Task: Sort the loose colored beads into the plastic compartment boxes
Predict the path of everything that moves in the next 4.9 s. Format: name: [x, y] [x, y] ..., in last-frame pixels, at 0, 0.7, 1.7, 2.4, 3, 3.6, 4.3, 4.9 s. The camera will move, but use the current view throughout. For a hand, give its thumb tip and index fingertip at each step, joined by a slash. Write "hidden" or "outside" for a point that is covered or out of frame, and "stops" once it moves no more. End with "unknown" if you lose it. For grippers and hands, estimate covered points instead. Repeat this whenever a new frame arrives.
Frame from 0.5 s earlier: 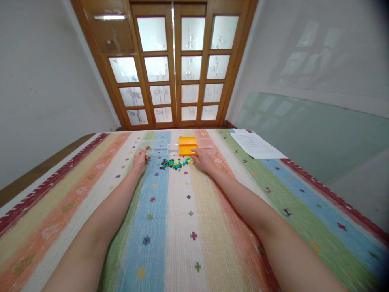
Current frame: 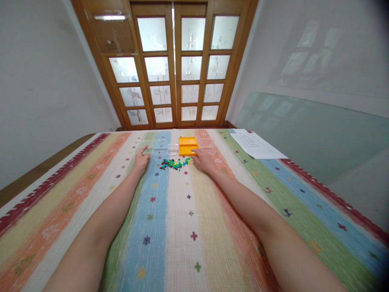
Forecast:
right hand: [193, 157]/[191, 151] [194, 157]/[191, 151] [194, 157]/[191, 152] [194, 157]/[191, 152] [194, 157]/[191, 152] [194, 157]/[191, 153] [194, 160]/[191, 161] [194, 160]/[190, 162]

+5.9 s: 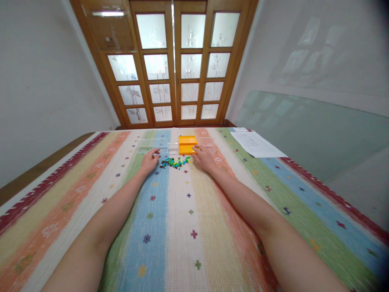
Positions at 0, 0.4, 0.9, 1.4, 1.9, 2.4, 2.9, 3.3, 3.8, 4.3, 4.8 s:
red bead: hidden hidden hidden hidden hidden hidden [190, 155] [198, 149] [207, 145] hidden hidden
left hand: [158, 156]/[160, 150] [159, 156]/[161, 150] [159, 157]/[162, 151] [160, 157]/[163, 152] [164, 160]/[168, 158] [172, 166]/[175, 159] [173, 166]/[176, 161] [172, 165]/[176, 160] [172, 163]/[175, 159] [165, 158]/[166, 153] [161, 159]/[161, 151]
right hand: [195, 155]/[191, 149] [194, 155]/[191, 149] [192, 157]/[188, 153] [188, 164]/[185, 162] [188, 163]/[184, 163] [188, 164]/[185, 164] [193, 158]/[189, 157] [200, 151]/[196, 149] [207, 148]/[206, 141] [201, 150]/[199, 144] [194, 156]/[190, 154]

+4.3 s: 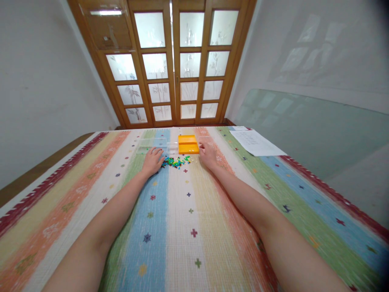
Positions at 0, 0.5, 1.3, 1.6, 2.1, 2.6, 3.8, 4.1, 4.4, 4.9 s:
left hand: [164, 158]/[166, 153] [160, 159]/[161, 151] [167, 162]/[171, 158] [172, 166]/[177, 163] [173, 168]/[180, 166] [171, 165]/[178, 163] [169, 164]/[172, 162] stops
right hand: [201, 149]/[199, 143] [194, 155]/[190, 153] [190, 161]/[190, 161] [189, 160]/[189, 160] [184, 153]/[180, 153] [178, 150]/[174, 149] [172, 164]/[173, 164] [174, 159]/[174, 159] [178, 155]/[176, 155] [178, 155]/[174, 149]

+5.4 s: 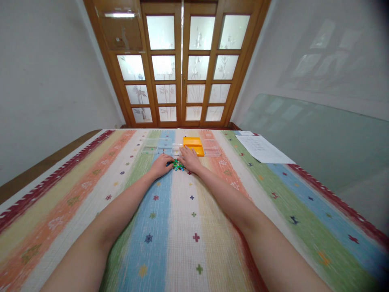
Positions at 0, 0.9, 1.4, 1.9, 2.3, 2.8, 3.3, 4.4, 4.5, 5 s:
right hand: [178, 159]/[179, 149] [178, 167]/[176, 167] [177, 166]/[176, 166] [180, 162]/[179, 162] [182, 159]/[179, 159] [182, 157]/[179, 153] [180, 159]/[178, 150] [177, 167]/[176, 168] stops

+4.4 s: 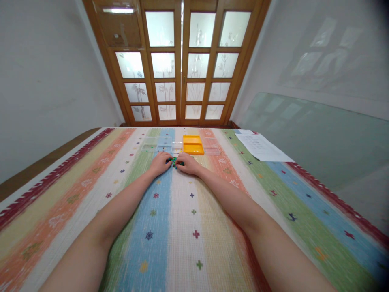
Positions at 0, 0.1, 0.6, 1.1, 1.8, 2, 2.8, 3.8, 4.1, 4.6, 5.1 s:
yellow bead: hidden hidden hidden hidden hidden hidden hidden hidden [178, 159] [181, 154] [180, 152]
right hand: [177, 166]/[176, 166] [177, 167]/[175, 168] [177, 168]/[175, 167] [176, 168]/[175, 168] [180, 162]/[179, 162] [181, 161]/[180, 160] [180, 163]/[179, 162] [178, 164]/[178, 164] [177, 164]/[178, 164] [183, 157]/[181, 157] [181, 154]/[179, 148]

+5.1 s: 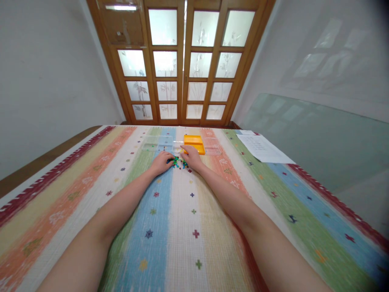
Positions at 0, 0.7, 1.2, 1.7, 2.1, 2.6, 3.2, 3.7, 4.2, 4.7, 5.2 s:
right hand: [182, 153]/[180, 147] [186, 157]/[184, 157] [184, 161]/[183, 161] [184, 161]/[183, 161] [184, 157]/[183, 156] [185, 155]/[183, 155] [183, 154]/[180, 146] [183, 156]/[181, 155] [180, 160]/[179, 161] [180, 160]/[179, 162] [180, 151]/[177, 148]

